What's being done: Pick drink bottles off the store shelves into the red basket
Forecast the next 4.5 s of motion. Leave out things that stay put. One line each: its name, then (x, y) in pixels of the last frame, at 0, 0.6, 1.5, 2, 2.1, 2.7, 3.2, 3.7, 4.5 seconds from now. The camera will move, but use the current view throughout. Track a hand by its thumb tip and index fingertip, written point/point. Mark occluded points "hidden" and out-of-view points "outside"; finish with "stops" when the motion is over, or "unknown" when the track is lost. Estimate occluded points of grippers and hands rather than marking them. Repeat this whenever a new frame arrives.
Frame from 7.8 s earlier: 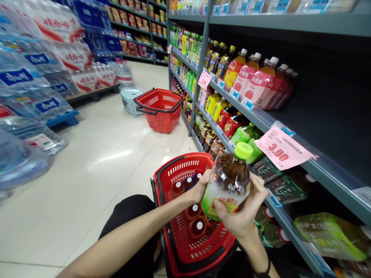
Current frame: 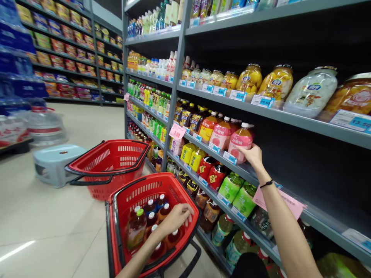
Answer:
pink-label peach drink bottle: (240, 144) (229, 166) (201, 184) (218, 183) (217, 183) (220, 190) (223, 193) (222, 193) (212, 185)
left hand: (190, 215)/(192, 217) (218, 194)/(206, 169) (203, 213)/(191, 166) (212, 206)/(207, 173) (213, 204)/(208, 175) (218, 203)/(207, 191) (221, 209)/(208, 195) (220, 208)/(208, 196) (217, 197)/(200, 178)
right hand: (236, 146)/(243, 146) (227, 167)/(232, 161) (205, 202)/(212, 178) (227, 186)/(226, 175) (230, 184)/(223, 176) (216, 203)/(225, 170) (216, 211)/(227, 171) (216, 209)/(226, 172) (232, 175)/(219, 182)

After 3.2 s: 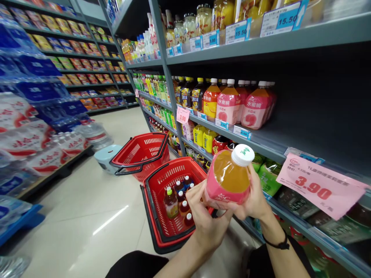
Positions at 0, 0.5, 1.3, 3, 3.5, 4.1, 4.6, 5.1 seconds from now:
pink-label peach drink bottle: (229, 178) (228, 179) (215, 169) (176, 177) (181, 169) (185, 169) (181, 171) (171, 177)
left hand: (230, 197)/(208, 184) (229, 196)/(209, 184) (222, 184)/(202, 162) (182, 176)/(173, 176) (185, 171)/(177, 165) (187, 168)/(182, 165) (179, 172)/(176, 172) (177, 188)/(175, 187)
right hand: (220, 202)/(233, 151) (219, 201)/(231, 153) (242, 155)/(228, 164) (216, 191)/(214, 188) (216, 189)/(215, 188) (216, 194)/(214, 193) (218, 189)/(217, 188) (217, 176)/(218, 174)

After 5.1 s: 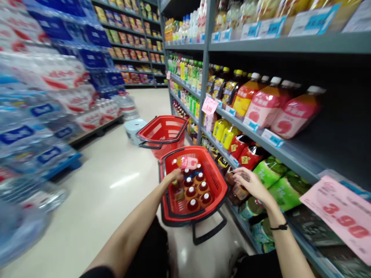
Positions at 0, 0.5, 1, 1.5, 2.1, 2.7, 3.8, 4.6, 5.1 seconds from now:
pink-label peach drink bottle: (296, 114) (286, 118) (292, 120) (280, 132) (233, 169) (238, 174) (242, 165) (235, 165) (243, 171)
left hand: (186, 174)/(184, 172) (201, 188)/(200, 190) (202, 184)/(202, 189) (253, 191)/(233, 141) (238, 201)/(228, 151) (239, 205)/(233, 160) (239, 186)/(231, 151) (239, 188)/(220, 153) (249, 196)/(231, 160)
right hand: (232, 175)/(232, 173) (295, 98)/(311, 93) (288, 116)/(304, 114) (270, 134)/(314, 115) (231, 187)/(254, 161) (234, 187)/(261, 164) (254, 165)/(255, 158) (233, 170)/(245, 152) (248, 175)/(253, 158)

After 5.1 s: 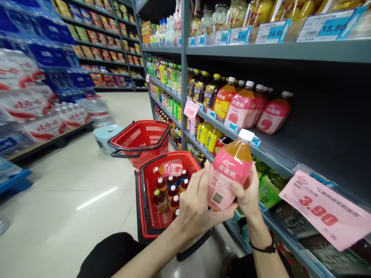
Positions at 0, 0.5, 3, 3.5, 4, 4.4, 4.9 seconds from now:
pink-label peach drink bottle: (230, 173) (227, 173) (174, 180) stops
pink-label peach drink bottle: (274, 114) (274, 114) (274, 114) (273, 115) (277, 118) (282, 123) (236, 167)
left hand: (233, 200)/(210, 163) (215, 183)/(217, 157) (197, 199)/(195, 203) (196, 209)/(196, 209) (199, 209)/(199, 208) (205, 201)/(208, 202) (240, 211)/(212, 141)
right hand: (231, 178)/(236, 160) (239, 156)/(223, 161) (249, 144)/(246, 139) (275, 109)/(284, 105) unknown

